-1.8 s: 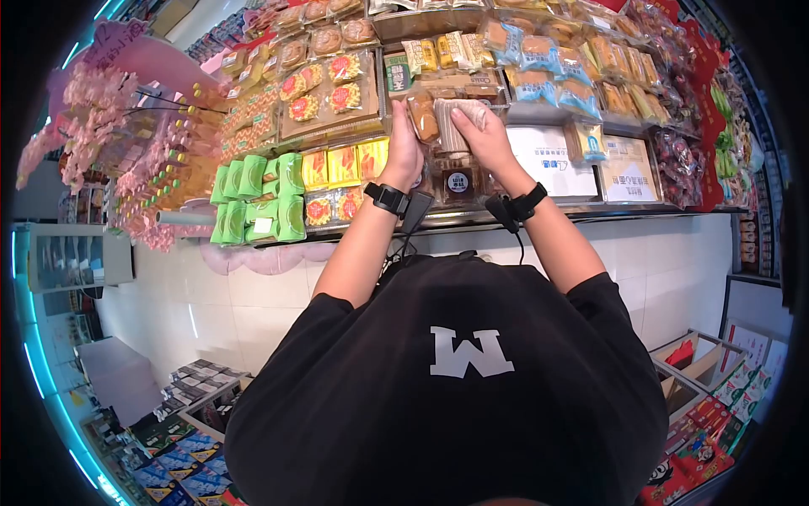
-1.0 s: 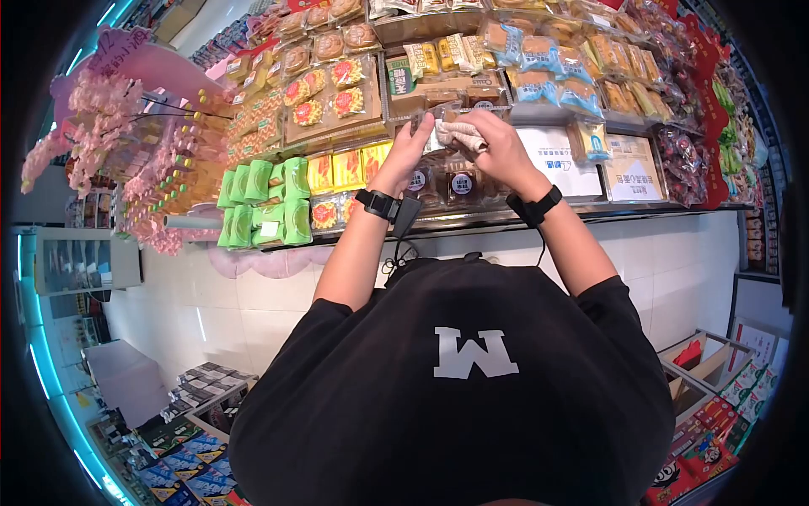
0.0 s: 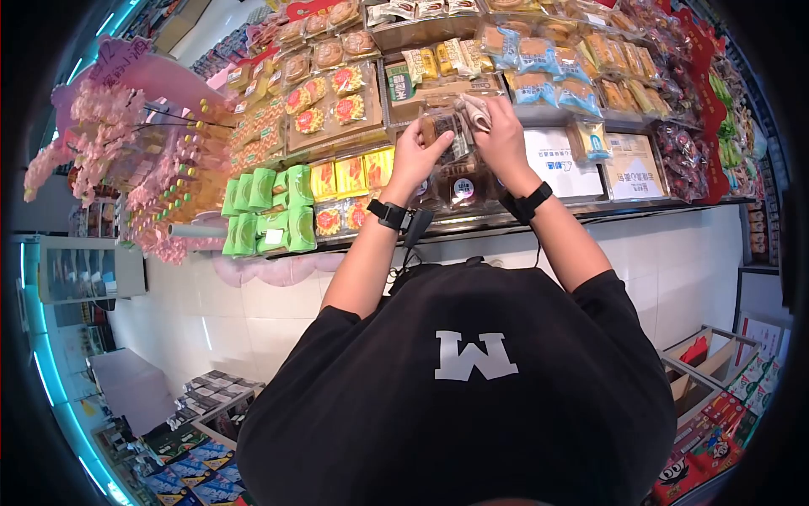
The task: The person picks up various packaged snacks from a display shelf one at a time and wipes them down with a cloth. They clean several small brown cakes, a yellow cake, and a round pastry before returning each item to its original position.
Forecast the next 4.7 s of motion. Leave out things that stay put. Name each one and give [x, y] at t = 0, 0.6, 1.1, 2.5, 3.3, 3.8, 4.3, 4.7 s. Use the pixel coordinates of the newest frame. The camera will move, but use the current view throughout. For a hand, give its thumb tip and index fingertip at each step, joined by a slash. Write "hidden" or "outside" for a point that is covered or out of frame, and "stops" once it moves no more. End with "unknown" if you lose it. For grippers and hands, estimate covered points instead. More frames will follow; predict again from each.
striped beige cloth: [475, 113] [476, 115] [443, 147] [479, 120] [472, 139] [469, 140] [467, 142] [521, 138]
wrapped brown cake with round label: [445, 135] [441, 134] [432, 119] [434, 124] [448, 139] stops
left hand: [449, 135]/[443, 122] [402, 115]/[433, 101] [400, 111]/[430, 102] [417, 108]/[428, 116] [448, 137]/[437, 132] [448, 151]/[440, 142] [447, 153]/[441, 135] [467, 147]/[468, 137]
right hand: [478, 128]/[473, 102] [463, 118]/[472, 103] [446, 145]/[449, 126] [479, 107]/[475, 103] [473, 123]/[463, 125] [471, 125]/[461, 128] [468, 126]/[460, 130] [527, 123]/[516, 125]

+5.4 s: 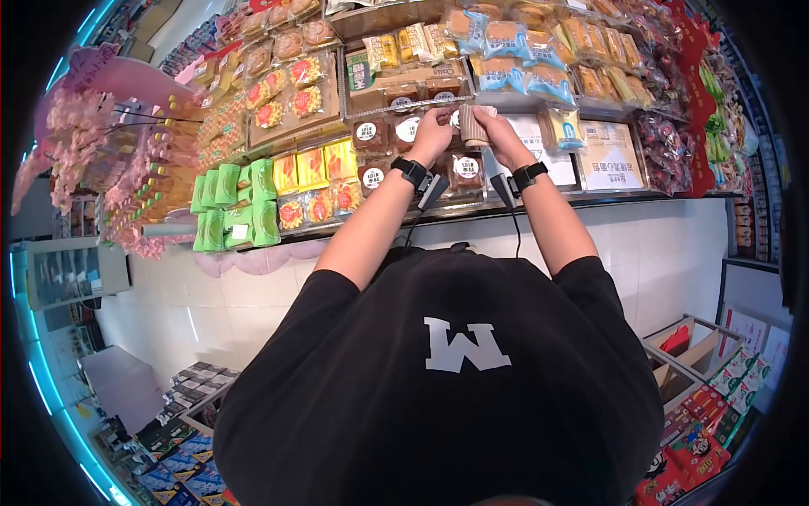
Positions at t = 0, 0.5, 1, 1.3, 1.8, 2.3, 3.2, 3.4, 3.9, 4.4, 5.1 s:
striped beige cloth: [473, 124] [477, 120] [446, 107] [412, 98] [389, 104] [381, 131] [403, 120] [426, 114] [446, 97] [429, 110] [385, 129]
wrapped brown cake with round label: [454, 123] [453, 121] [406, 119] [390, 125] [371, 127] [378, 107] [385, 104] [395, 107] [396, 122] [390, 119] [385, 109]
left hand: [452, 126]/[450, 111] [445, 115]/[448, 118] [390, 108]/[414, 101] [375, 113]/[395, 107] [364, 115]/[382, 99] [342, 95]/[390, 95] [361, 88]/[378, 74] [392, 98]/[375, 85] [386, 105]/[405, 112] [385, 103]/[396, 99] [414, 131]/[398, 98]
right hand: [475, 110]/[466, 113] [480, 103]/[472, 107] [435, 97]/[443, 90] [400, 98]/[412, 85] [378, 107]/[383, 89] [383, 137]/[378, 114] [404, 103]/[397, 99] [427, 97]/[413, 95] [431, 102]/[434, 88] [417, 117]/[422, 98] [400, 130]/[381, 113]

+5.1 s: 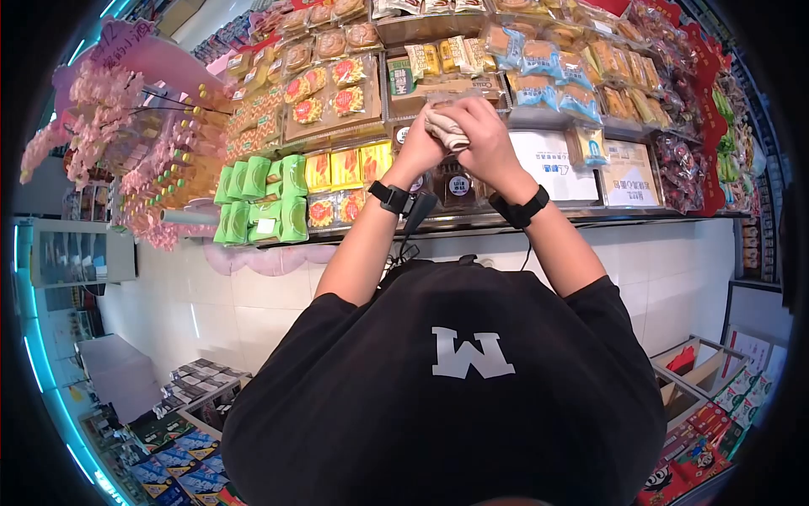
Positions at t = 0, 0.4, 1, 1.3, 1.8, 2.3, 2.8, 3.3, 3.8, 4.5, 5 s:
striped beige cloth: [446, 129] [451, 124] [441, 137] [449, 123] [446, 132] [479, 108] [470, 126] [483, 124] [515, 117] [517, 135] [515, 134]
wrapped brown cake with round label: [440, 111] [428, 120] [433, 111] [428, 121] [427, 113] [428, 112] [440, 121] [445, 127] [454, 108] [491, 134] [491, 135]
left hand: [466, 135]/[451, 103] [451, 129]/[436, 103] [398, 101]/[433, 88] [393, 97]/[430, 86] [381, 96]/[423, 87] [387, 92]/[434, 88] [429, 103]/[430, 98] [436, 113]/[446, 122] [449, 96]/[447, 97] [491, 126]/[477, 129] [488, 138]/[483, 131]
right hand: [459, 132]/[444, 113] [450, 123]/[454, 104] [438, 143]/[435, 119] [443, 128]/[447, 110] [443, 139]/[443, 118] [464, 110]/[477, 95] [469, 111]/[462, 110] [470, 131]/[479, 113] [506, 108]/[507, 103] [514, 120]/[509, 124] [514, 121]/[508, 124]

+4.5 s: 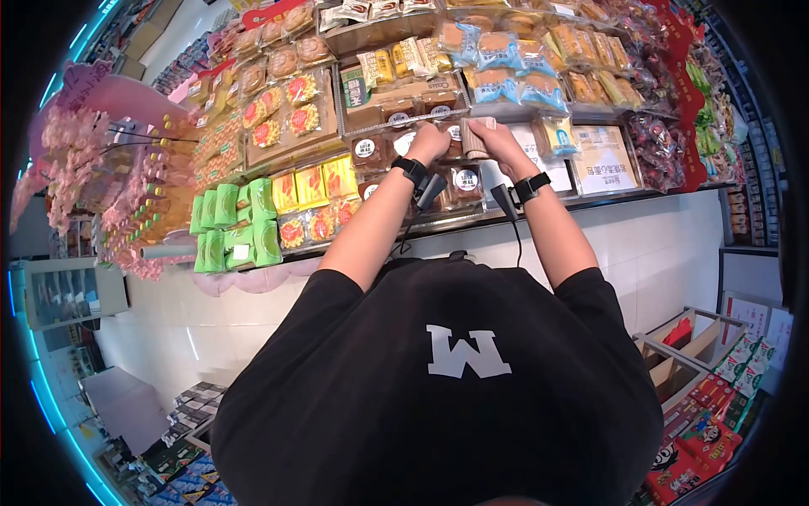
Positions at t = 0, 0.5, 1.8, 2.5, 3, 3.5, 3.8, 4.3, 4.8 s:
striped beige cloth: [475, 135] [475, 135] [535, 252] [477, 231] [430, 199] [435, 197] [434, 199] [432, 200] [423, 201]
wrapped brown cake with round label: [415, 198] [415, 198] [415, 198] [415, 198] [415, 198] [415, 198] [415, 198] [406, 187] [390, 190]
left hand: [449, 129]/[436, 133] [446, 142]/[441, 134] [345, 321]/[349, 321] [361, 246]/[367, 243] [403, 173]/[418, 180] [413, 172]/[422, 180] [411, 180]/[427, 185] [411, 185]/[397, 177] [374, 177]/[388, 165]
right hand: [471, 121]/[467, 125] [472, 121]/[467, 125] [533, 246]/[532, 241] [471, 227]/[474, 213] [416, 186]/[412, 191] [420, 185]/[416, 192] [420, 188]/[415, 192] [422, 189]/[413, 187] [418, 196]/[413, 185]

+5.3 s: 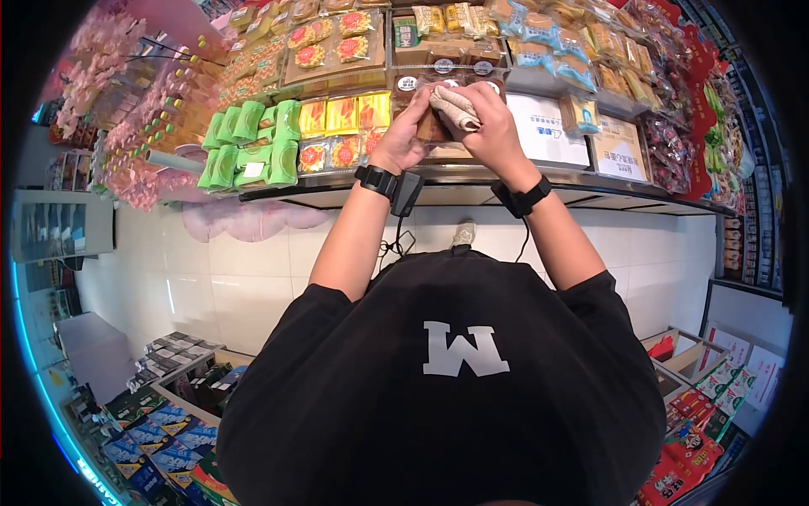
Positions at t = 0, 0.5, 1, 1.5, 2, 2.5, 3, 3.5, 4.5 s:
striped beige cloth: [455, 109] [466, 98] [468, 108] [487, 110] [464, 101] [474, 107] [484, 108] [493, 105] [477, 101]
wrapped brown cake with round label: [434, 120] [437, 107] [434, 99] [438, 103] [440, 118] [442, 103] [442, 108] [440, 105] [447, 108]
left hand: [421, 89]/[446, 86] [415, 83]/[437, 80] [400, 81]/[439, 82] [402, 83]/[435, 78] [428, 93]/[448, 89] [420, 83]/[434, 84] [436, 90]/[452, 100] [445, 99]/[438, 90] [460, 127]/[439, 89]
right hand: [459, 119]/[449, 90] [462, 105]/[463, 80] [472, 122]/[469, 92] [477, 111]/[485, 96] [462, 111]/[456, 88] [474, 98]/[463, 91] [474, 116]/[479, 93] [484, 107]/[488, 90] [481, 111]/[475, 85]

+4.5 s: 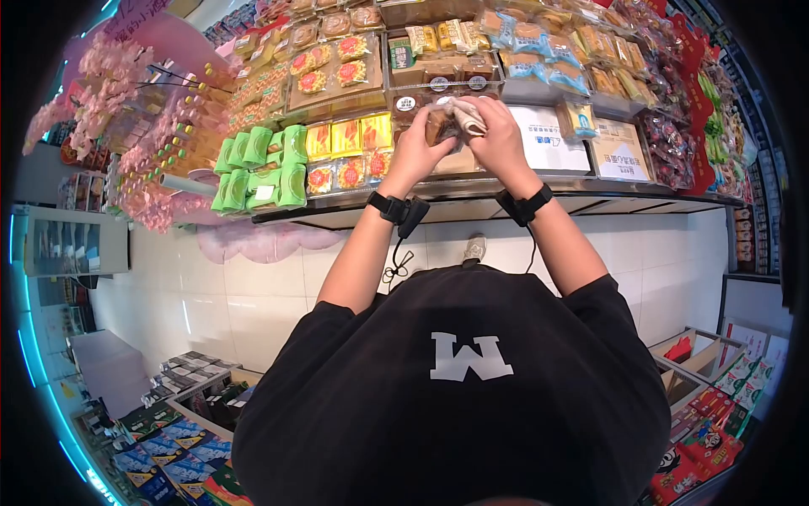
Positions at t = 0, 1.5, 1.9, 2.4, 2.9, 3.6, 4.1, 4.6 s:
striped beige cloth: [465, 116] [471, 129] [481, 123] [453, 127] [458, 134] [470, 130] [471, 148] [473, 150]
wrapped brown cake with round label: [440, 125] [444, 125] [438, 121] [423, 123] [419, 128] [429, 139] [445, 141] [453, 150]
left hand: [454, 142]/[431, 108] [433, 110]/[442, 105] [415, 109]/[426, 101] [400, 113]/[423, 102] [414, 127]/[421, 111] [436, 132]/[440, 130] [439, 129]/[430, 124] [454, 154]/[443, 148]
right hand: [470, 125]/[462, 101] [473, 148]/[464, 119] [484, 136]/[480, 105] [442, 131]/[449, 110] [462, 120]/[447, 115] [464, 140]/[463, 118] [468, 135]/[463, 133] [473, 139]/[465, 140]

